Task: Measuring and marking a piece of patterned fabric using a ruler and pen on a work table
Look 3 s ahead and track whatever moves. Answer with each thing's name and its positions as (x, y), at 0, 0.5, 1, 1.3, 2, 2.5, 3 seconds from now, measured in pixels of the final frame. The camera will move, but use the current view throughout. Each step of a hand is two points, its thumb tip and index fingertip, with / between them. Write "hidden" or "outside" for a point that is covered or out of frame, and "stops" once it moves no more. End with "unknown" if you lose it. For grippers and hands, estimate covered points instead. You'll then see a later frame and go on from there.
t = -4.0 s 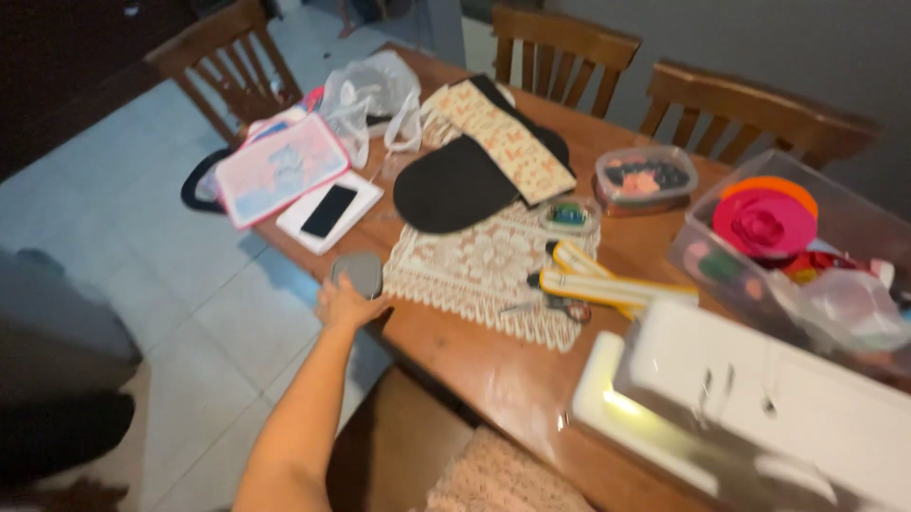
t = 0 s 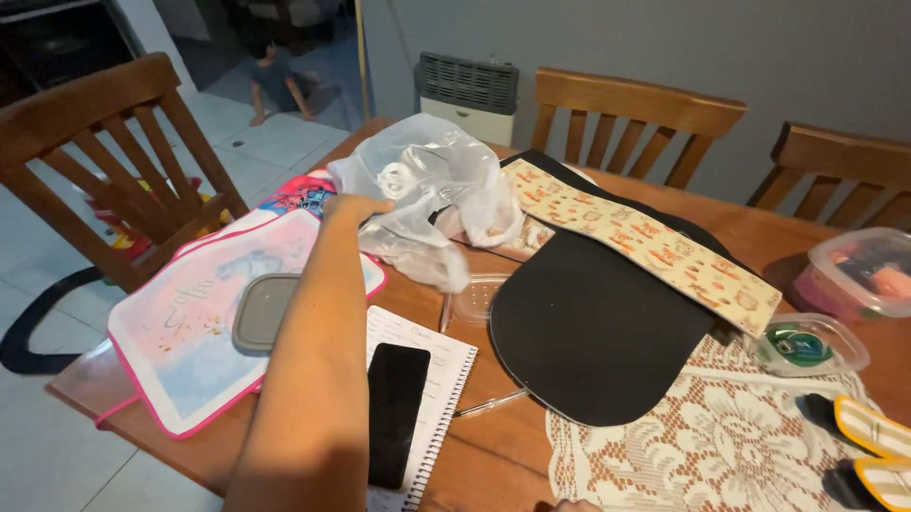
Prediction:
translucent white plastic bag: (424, 188) (398, 146) (292, 233) (316, 233) (292, 287) stops
deer-print fabric panel with black backing: (595, 327) (595, 327) (595, 327) (604, 323) (683, 270) (331, 125) (320, 221)
cream fox-patterned fabric strip: (641, 242) (641, 242) (641, 242) (641, 242) (641, 242) (639, 233) (624, 218)
left hand: (395, 205)/(342, 206) (325, 148)/(324, 146) (228, 255)/(229, 252) (256, 234)/(192, 219) (558, 236)/(540, 111) (273, 149)/(282, 145) (287, 189)/(256, 173)

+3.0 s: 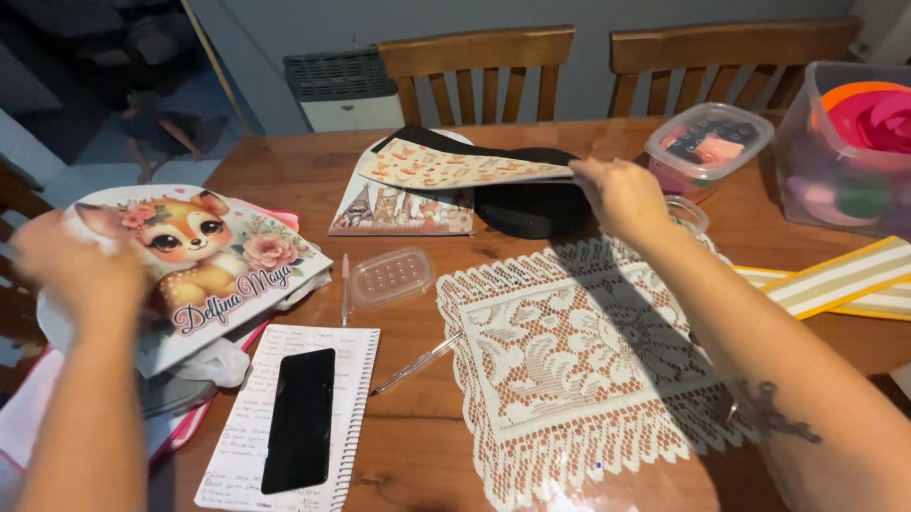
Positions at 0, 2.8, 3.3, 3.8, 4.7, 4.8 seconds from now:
deer-print fabric panel with black backing: (192, 263) (247, 268) stops
cream fox-patterned fabric strip: (477, 168) hidden hidden (556, 421) (556, 411) (556, 410)
left hand: (131, 244)/(90, 238) (359, 376)/(332, 351) (334, 389)/(295, 366) (448, 389)/(436, 341) (527, 411)/(525, 357) (526, 408)/(524, 359)

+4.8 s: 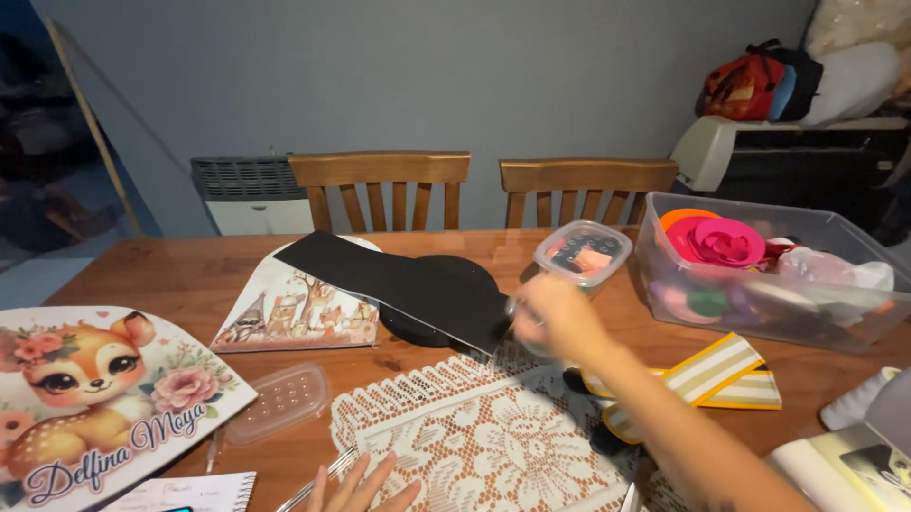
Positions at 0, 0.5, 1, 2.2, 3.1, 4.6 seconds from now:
left hand: outside/(423, 481) outside/(414, 486) outside/(269, 489) outside outside outside
right hand: (520, 322)/(516, 319) (520, 330)/(519, 327) (535, 325)/(540, 319) (533, 324)/(537, 315) (539, 325)/(542, 315) (541, 324)/(541, 314)

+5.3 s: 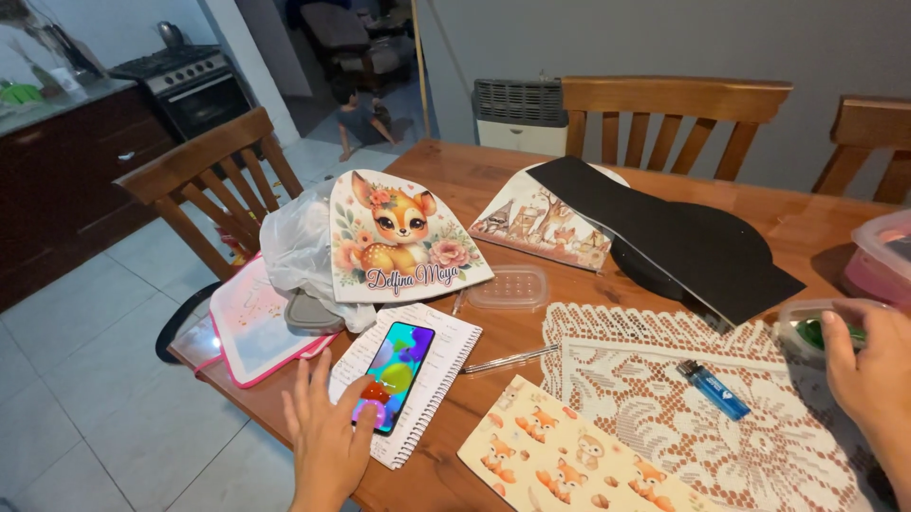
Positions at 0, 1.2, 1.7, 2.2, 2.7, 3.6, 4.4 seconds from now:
left hand: (373, 402)/(374, 379) (370, 416)/(353, 380) (402, 419)/(340, 371) (401, 419)/(342, 373) stops

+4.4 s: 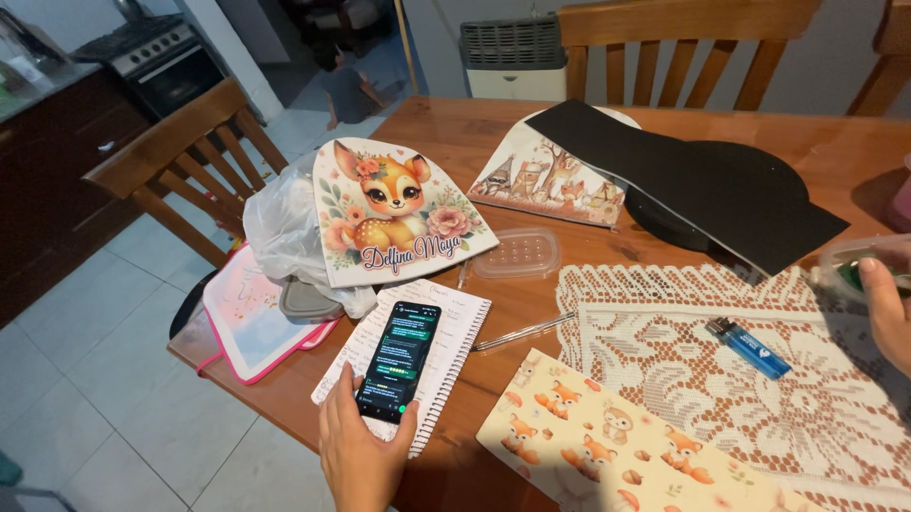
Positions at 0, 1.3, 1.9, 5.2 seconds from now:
right hand: (867, 257)/(872, 245) (863, 259)/(866, 247) (865, 258)/(868, 250) (843, 274)/(853, 259)

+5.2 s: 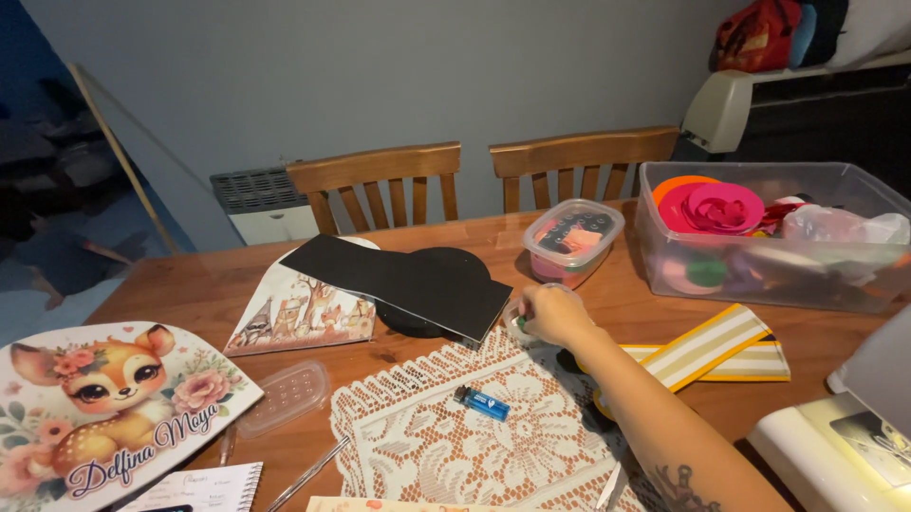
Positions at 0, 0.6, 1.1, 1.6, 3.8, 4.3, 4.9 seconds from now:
green measuring tape: (521, 324) (542, 275) (557, 292) (486, 379) outside outside outside
right hand: (527, 326)/(528, 315) (549, 262)/(558, 248) (554, 286)/(550, 273) (496, 415)/(498, 366) (350, 506)/(353, 489) stops

